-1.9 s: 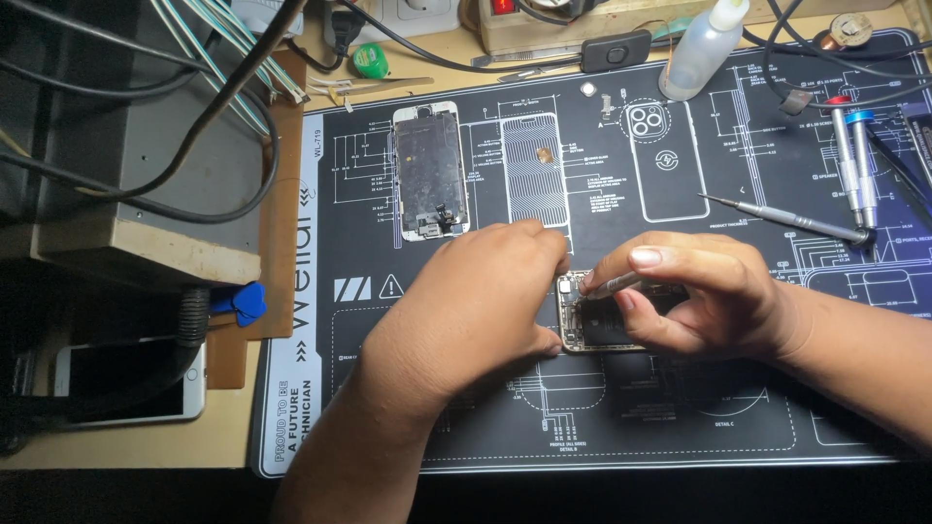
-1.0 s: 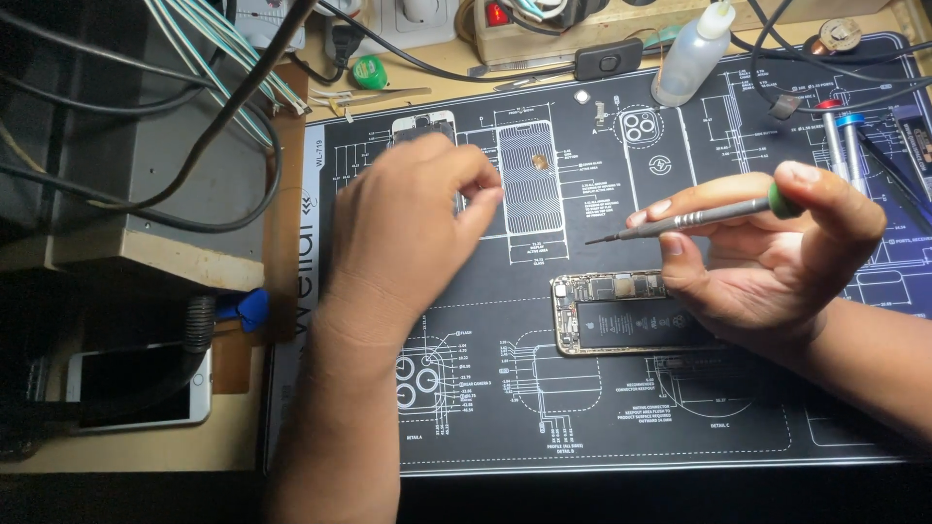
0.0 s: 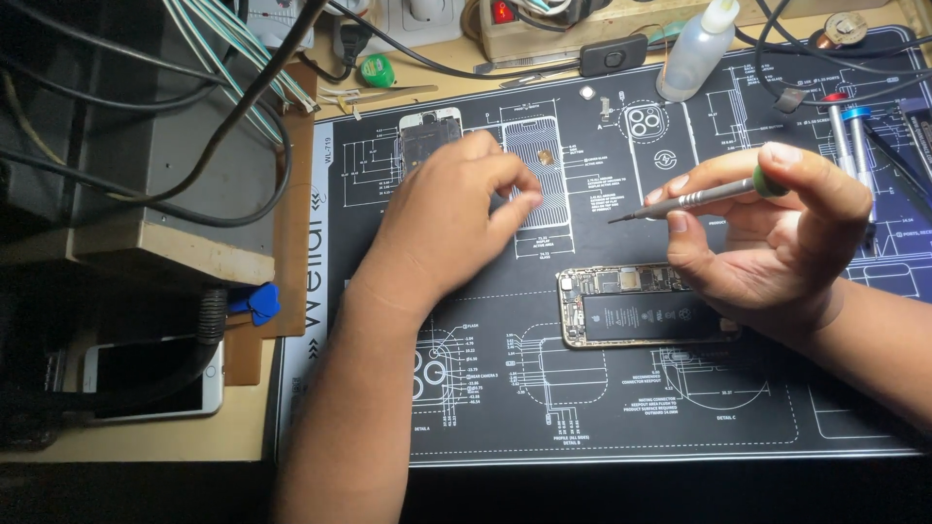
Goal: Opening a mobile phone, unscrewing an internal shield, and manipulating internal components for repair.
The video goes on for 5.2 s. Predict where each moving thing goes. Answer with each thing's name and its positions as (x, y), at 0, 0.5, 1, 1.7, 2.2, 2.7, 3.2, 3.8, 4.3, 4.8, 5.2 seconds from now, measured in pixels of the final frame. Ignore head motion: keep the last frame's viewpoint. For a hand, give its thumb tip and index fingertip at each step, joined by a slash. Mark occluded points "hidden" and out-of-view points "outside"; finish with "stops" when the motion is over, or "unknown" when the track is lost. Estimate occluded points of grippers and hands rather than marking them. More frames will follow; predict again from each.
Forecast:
green-capped screwdriver: (696, 198) (664, 214) (647, 239) (615, 238) stops
red-capped screwdriver: (842, 143) (842, 143) (842, 143) (842, 143) (838, 125) (829, 116) (756, 184) (678, 197) (665, 203) (664, 210) (660, 219)
left hand: (533, 200)/(530, 202) (551, 277)/(560, 264) (564, 252)/(565, 253) (547, 250)/(536, 248) (537, 267)/(537, 270) (574, 357)/(566, 270) (580, 359)/(573, 277) (572, 352)/(564, 290) (575, 360)/(563, 291) (573, 359)/(566, 288) (573, 358)/(567, 296)
right hand: (675, 209)/(773, 164) (637, 234)/(662, 207) (626, 255)/(643, 242) (733, 159)/(734, 153) (826, 137)/(867, 144) (833, 135)/(872, 137) (748, 173)/(743, 193) (657, 253)/(719, 163) (651, 252)/(702, 173) (655, 258)/(714, 192) (657, 260)/(718, 213)

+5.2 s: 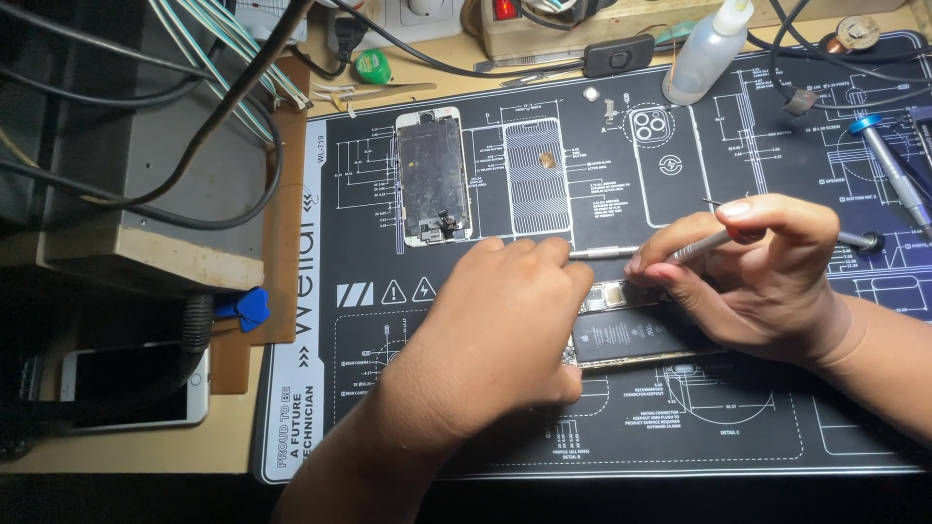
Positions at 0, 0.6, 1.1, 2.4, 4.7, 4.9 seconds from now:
opened phone body with battery: (642, 320) (642, 320) (640, 322) (639, 322) (619, 330) (621, 327)
red-capped screwdriver: (690, 250) (693, 221) (691, 247) (722, 192) (850, 139) (850, 139)
flat black pry blade with gold lettering: hidden hidden hidden hidden (818, 216) (681, 271)
right hand: (665, 274)/(733, 229) (662, 257)/(721, 180) (664, 273)/(730, 223) (721, 205)/(716, 181) (857, 237)/(852, 225) (696, 278)/(680, 273)

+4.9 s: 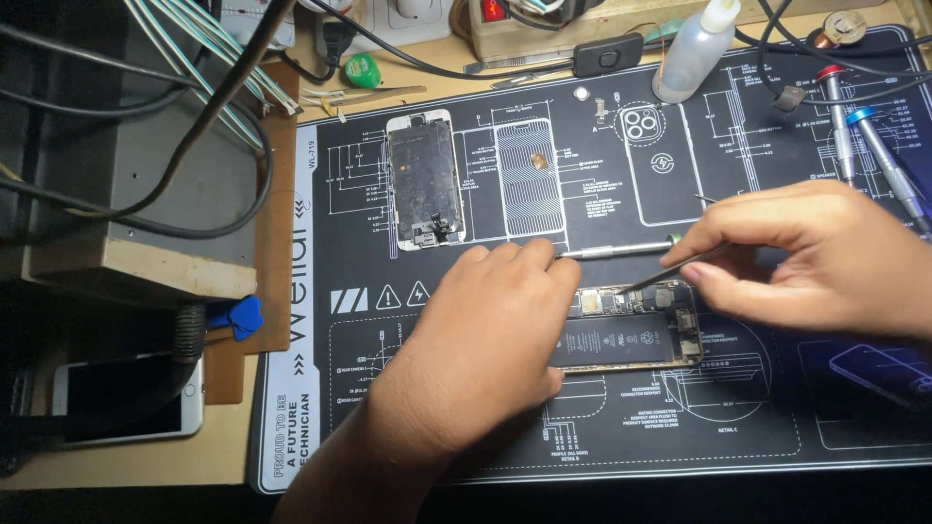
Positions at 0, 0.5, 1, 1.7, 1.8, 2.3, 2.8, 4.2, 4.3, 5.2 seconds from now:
flat black pry blade with gold lettering: (673, 271) (662, 259) (651, 291) (639, 277) (640, 277) (631, 281) (599, 296) (589, 294) stops
left hand: (558, 379)/(557, 306) (552, 384)/(552, 305) (549, 376)/(552, 307) (550, 382)/(556, 305) (550, 378)/(556, 306) (552, 384)/(557, 302) (543, 386)/(551, 304) (537, 358)/(553, 296) (535, 346)/(554, 299) (524, 312)/(556, 306)
right hand: (688, 277)/(672, 272) (638, 292)/(646, 265) (619, 308)/(609, 289) (622, 301)/(606, 285) (621, 303)/(606, 286) (621, 300)/(606, 284) (625, 310)/(613, 292) (647, 306)/(616, 288) (648, 303)/(622, 288) (675, 291)/(616, 293)

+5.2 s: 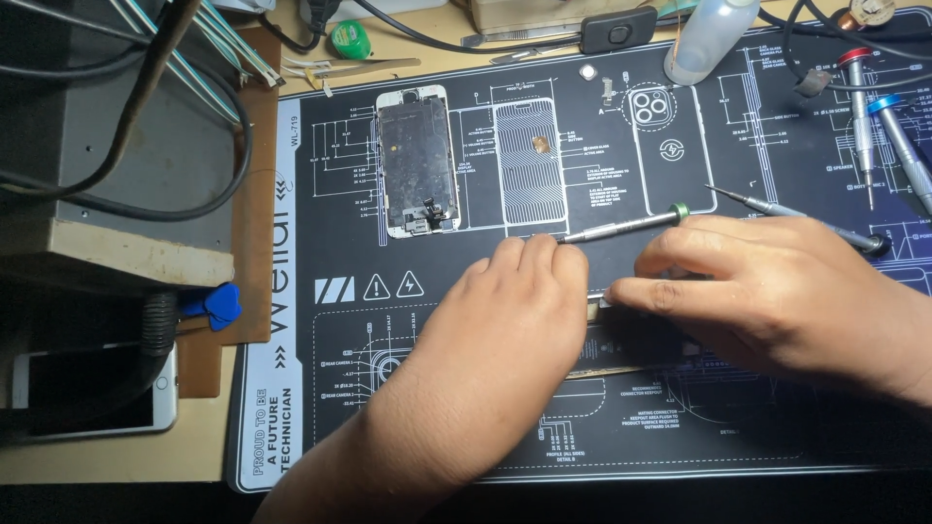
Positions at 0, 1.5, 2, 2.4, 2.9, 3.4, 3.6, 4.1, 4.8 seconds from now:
flat black pry blade with gold lettering: (599, 297) (825, 178) stops
long thin metal spudger: hidden hidden hidden hidden (739, 204) (704, 255) (707, 265) (709, 286) (693, 261)
left hand: (525, 307)/(559, 301) (539, 387)/(549, 302) (542, 382)/(549, 301) (545, 384)/(551, 303) (551, 391)/(564, 309) (548, 385)/(557, 305) (552, 391)/(556, 306) (550, 389)/(559, 305) (546, 396)/(557, 306)

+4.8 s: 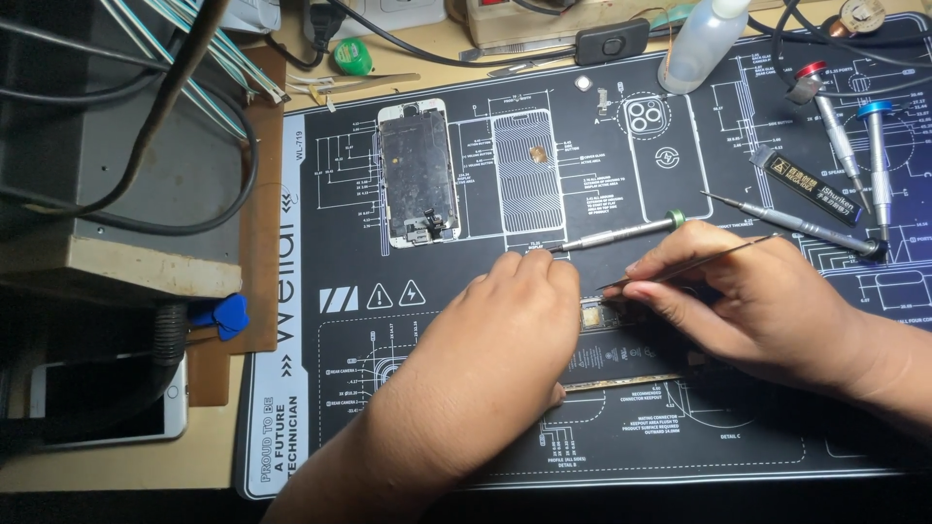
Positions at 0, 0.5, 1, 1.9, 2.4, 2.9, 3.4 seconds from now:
long thin metal spudger: (687, 263) (683, 230) (702, 256) (698, 344) (697, 289) (689, 324) (692, 338)
left hand: (546, 399)/(554, 309) (547, 397)/(557, 309) (547, 398)/(557, 308) (541, 396)/(556, 307) (547, 403)/(559, 310) (588, 334)/(559, 310) (580, 297)/(563, 307)
right hand: (640, 298)/(633, 280) (641, 279)/(635, 264) (655, 288)/(650, 272) (651, 338)/(636, 316) (631, 325)/(645, 299) (643, 338)/(624, 308) (654, 343)/(628, 323)

